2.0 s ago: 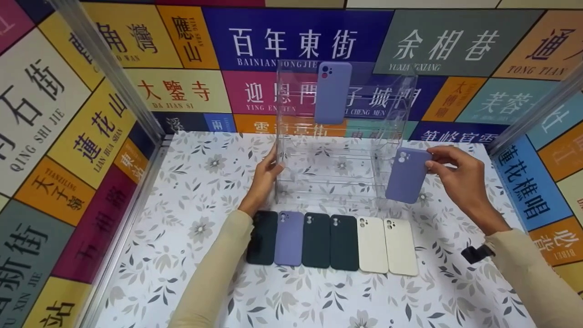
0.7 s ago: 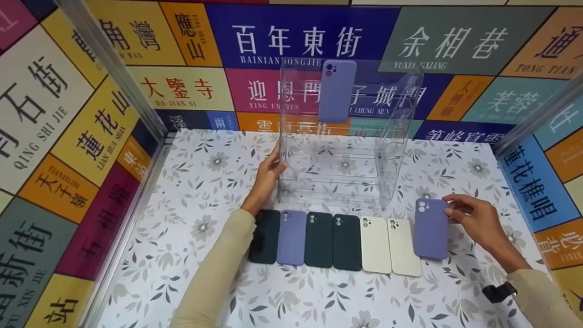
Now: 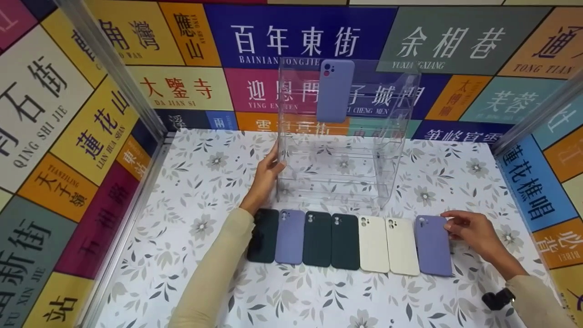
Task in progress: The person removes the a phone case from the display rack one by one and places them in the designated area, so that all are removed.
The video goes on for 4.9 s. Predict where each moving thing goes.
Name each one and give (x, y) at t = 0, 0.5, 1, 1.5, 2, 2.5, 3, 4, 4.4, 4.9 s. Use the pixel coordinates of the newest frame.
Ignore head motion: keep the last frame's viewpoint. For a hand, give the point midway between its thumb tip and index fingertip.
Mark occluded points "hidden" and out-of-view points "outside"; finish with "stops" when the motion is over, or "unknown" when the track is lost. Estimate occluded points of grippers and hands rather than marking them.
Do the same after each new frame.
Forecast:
purple phone case: (434, 245) (431, 248) (430, 249) (421, 248) (412, 247) (402, 247) stops
black phone case: (263, 236) (263, 236) (263, 236) (257, 237) (251, 245) (245, 254) hidden hidden hidden hidden
purple phone case: (290, 236) (290, 236) (290, 236) (281, 236) (273, 237) (266, 238) stops
dark green phone case: (317, 239) (317, 239) (317, 239) (308, 238) (299, 238) (290, 239) stops
dark green phone case: (345, 241) (345, 241) (345, 241) (336, 241) (328, 241) (318, 240) stops
cream phone case: (373, 243) (373, 243) (373, 243) (364, 243) (356, 243) (346, 243) stops
cream phone case: (403, 246) (403, 246) (403, 246) (392, 245) (384, 244) (374, 245) stops
right hand: (448, 216) (442, 221) (441, 223) (432, 222) (423, 221) (414, 220) (424, 194) (437, 143) (435, 128) (423, 115)

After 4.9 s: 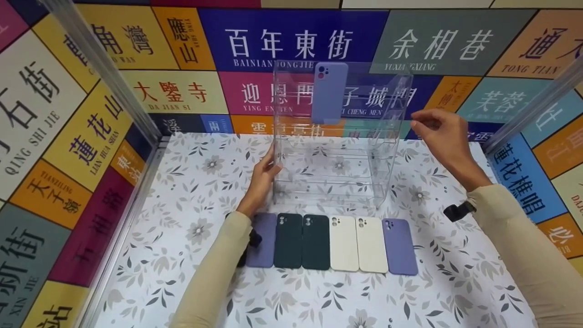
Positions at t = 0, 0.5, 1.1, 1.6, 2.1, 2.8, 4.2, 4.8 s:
purple phone case: (330, 93) (330, 93) (330, 93) (330, 93) (330, 93) (329, 93) (361, 99) (370, 128)
right hand: (415, 115) (401, 105) (382, 92) (363, 82) (353, 74) (348, 69) (386, 79) (395, 108)

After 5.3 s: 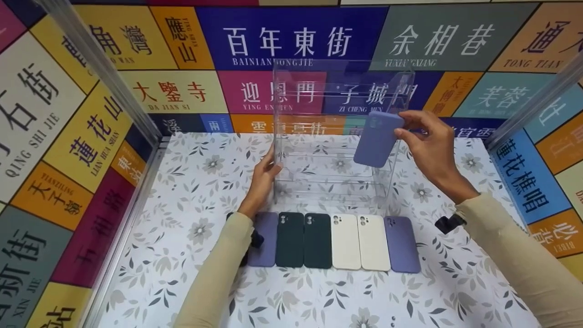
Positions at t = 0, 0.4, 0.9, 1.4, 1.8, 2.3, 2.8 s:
purple phone case: (378, 139) (384, 153) (392, 172) (400, 187) (406, 201) (415, 216) (426, 228)
right hand: (403, 119) (408, 133) (413, 149) (424, 162) (428, 175) (433, 189) (443, 201)

